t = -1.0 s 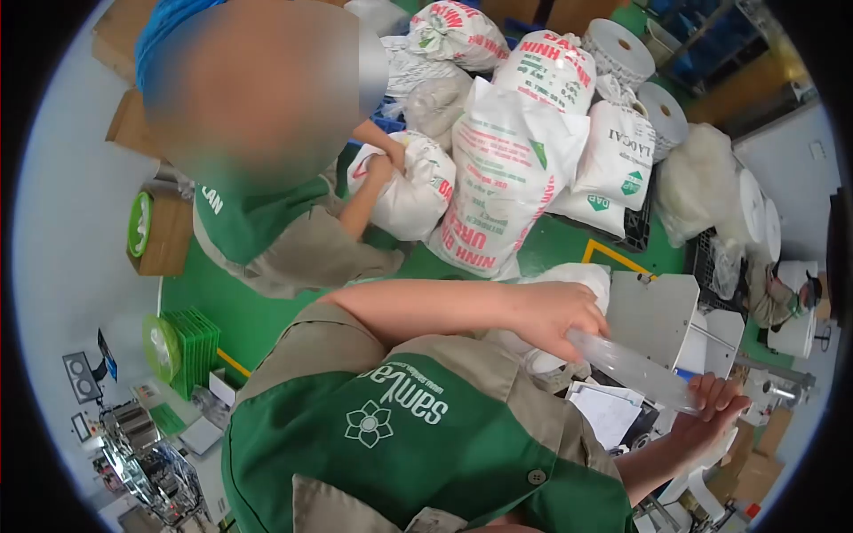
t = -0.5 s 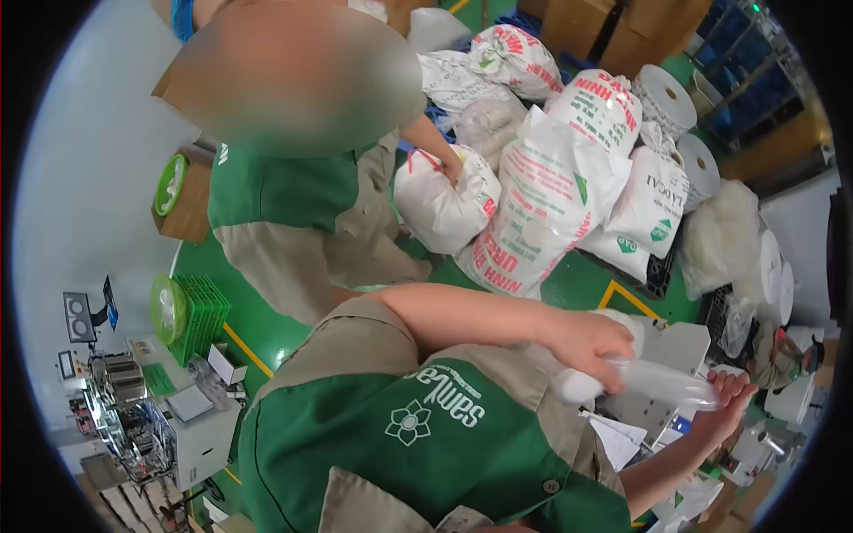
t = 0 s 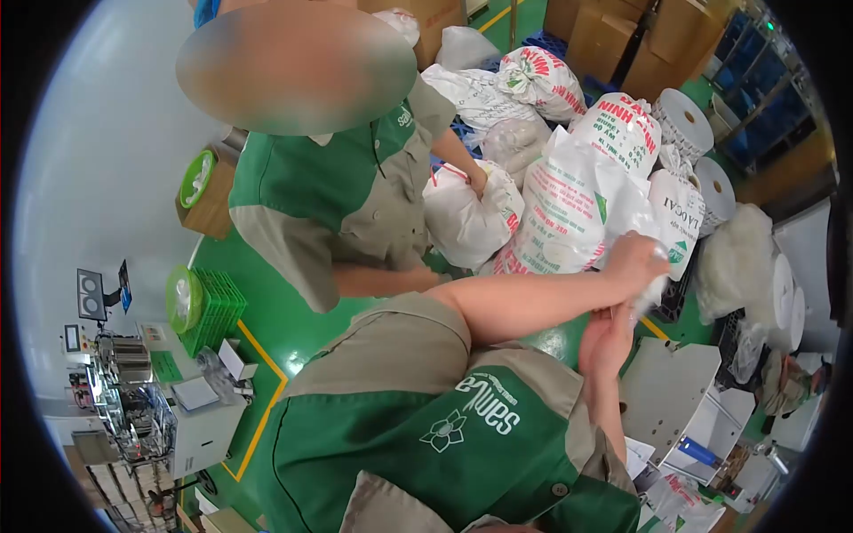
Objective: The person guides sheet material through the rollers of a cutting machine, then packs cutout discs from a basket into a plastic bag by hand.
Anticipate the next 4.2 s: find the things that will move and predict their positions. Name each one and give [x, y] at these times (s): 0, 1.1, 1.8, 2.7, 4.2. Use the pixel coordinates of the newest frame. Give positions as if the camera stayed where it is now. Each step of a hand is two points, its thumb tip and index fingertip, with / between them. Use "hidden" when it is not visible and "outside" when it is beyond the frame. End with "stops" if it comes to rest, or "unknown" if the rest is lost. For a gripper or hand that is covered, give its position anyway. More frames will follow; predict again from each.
clear plastic bag of white discs: [648, 290] [607, 420] [600, 442] [604, 443] [608, 432]
left hand: [666, 263]/[657, 257] [617, 435]/[626, 422] [604, 455]/[612, 443] [609, 443]/[622, 432] [613, 407]/[643, 414]
right hand: [627, 300]/[619, 286] [639, 423]/[663, 387] [631, 454]/[646, 419] [626, 443]/[638, 435] [645, 437]/[664, 407]

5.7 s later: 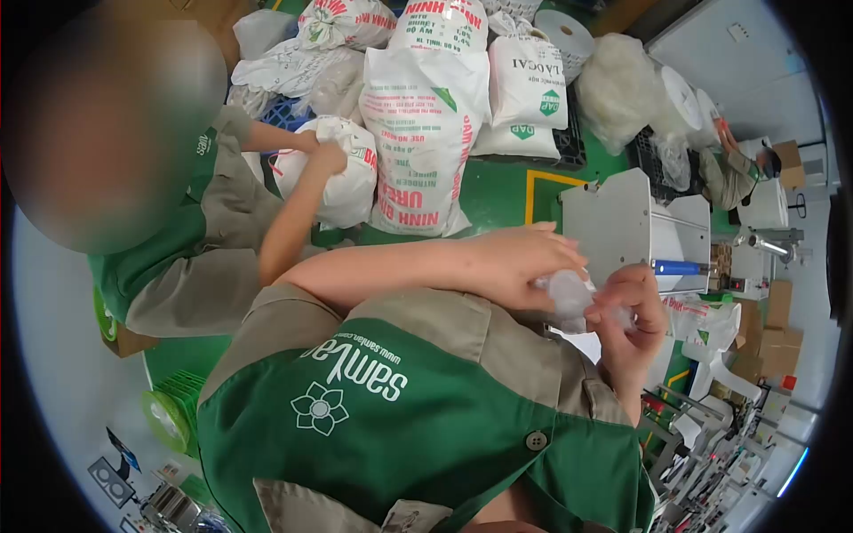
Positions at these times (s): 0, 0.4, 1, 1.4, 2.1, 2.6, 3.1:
clear plastic bag of white discs: [569, 297] [600, 336] [558, 403] [468, 365] [442, 486] [439, 504] outside
left hand: [547, 310]/[581, 280] [579, 360]/[579, 343] [532, 430]/[598, 392] [472, 472]/[481, 457] outside outside outside
right hand: [579, 312]/[598, 298] [582, 395]/[607, 298] [538, 410]/[561, 394] [487, 468]/[494, 472] outside outside outside

